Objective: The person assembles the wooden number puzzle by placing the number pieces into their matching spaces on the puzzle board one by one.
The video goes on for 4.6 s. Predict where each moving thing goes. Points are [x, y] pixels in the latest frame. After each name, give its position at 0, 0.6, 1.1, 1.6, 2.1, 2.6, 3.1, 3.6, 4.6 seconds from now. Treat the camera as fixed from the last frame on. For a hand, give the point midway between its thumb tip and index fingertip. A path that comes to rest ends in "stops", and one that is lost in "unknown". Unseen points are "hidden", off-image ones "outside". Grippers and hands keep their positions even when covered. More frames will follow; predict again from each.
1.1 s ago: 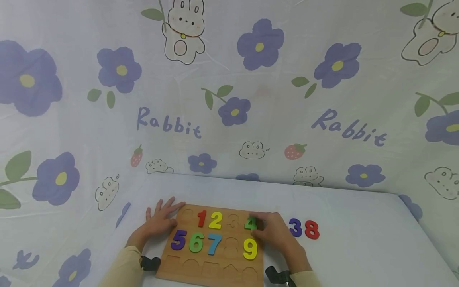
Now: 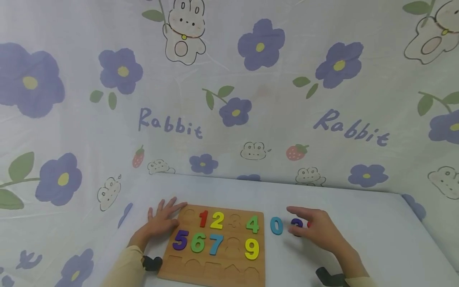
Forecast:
red number 8 piece: [311, 226] [311, 226] [314, 229] [314, 229] [313, 229] [300, 230] [277, 229] [251, 235] [235, 245]
right hand: [285, 211] [311, 218] [310, 221] [309, 221] [309, 221] [297, 221] [275, 220] [251, 226] [235, 236]

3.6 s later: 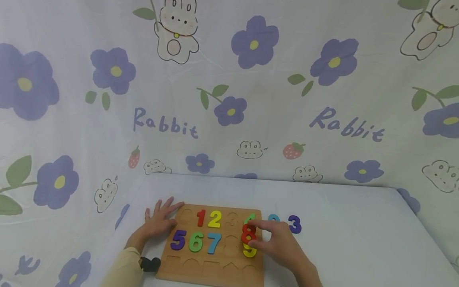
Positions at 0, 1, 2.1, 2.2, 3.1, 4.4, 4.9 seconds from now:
red number 8 piece: [248, 234] [233, 244] stops
purple number 3 piece: [294, 224] [294, 224] [294, 224] [294, 224] [294, 224] [287, 215] [259, 208]
right hand: [249, 225] [233, 235] [259, 218] [264, 216] [294, 215] [286, 207] [260, 200]

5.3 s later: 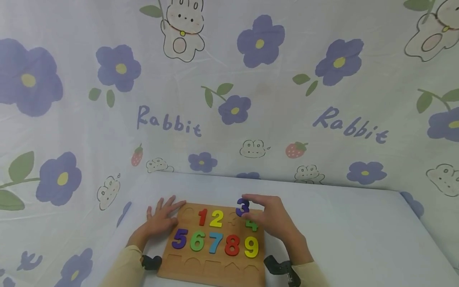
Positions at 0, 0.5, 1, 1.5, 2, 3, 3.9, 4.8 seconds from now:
purple number 3 piece: [242, 207] [236, 216] [234, 220] stops
light blue number 0 piece: [276, 223] [276, 223] [276, 223] [276, 223] [276, 223] [276, 223] [276, 223] [260, 202]
right hand: [245, 200] [238, 208] [235, 212] [234, 213] [239, 209] [275, 206] [275, 214] [261, 195]

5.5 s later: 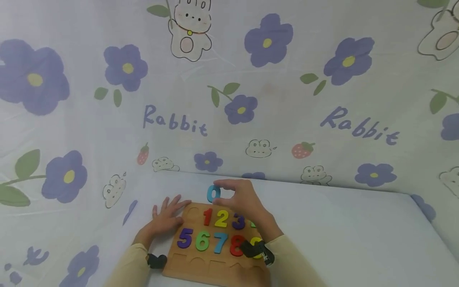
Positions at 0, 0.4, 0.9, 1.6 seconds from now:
light blue number 0 piece: [213, 194] [199, 204] [193, 213] [192, 215]
right hand: [219, 188] [204, 197] [198, 205] [202, 207]

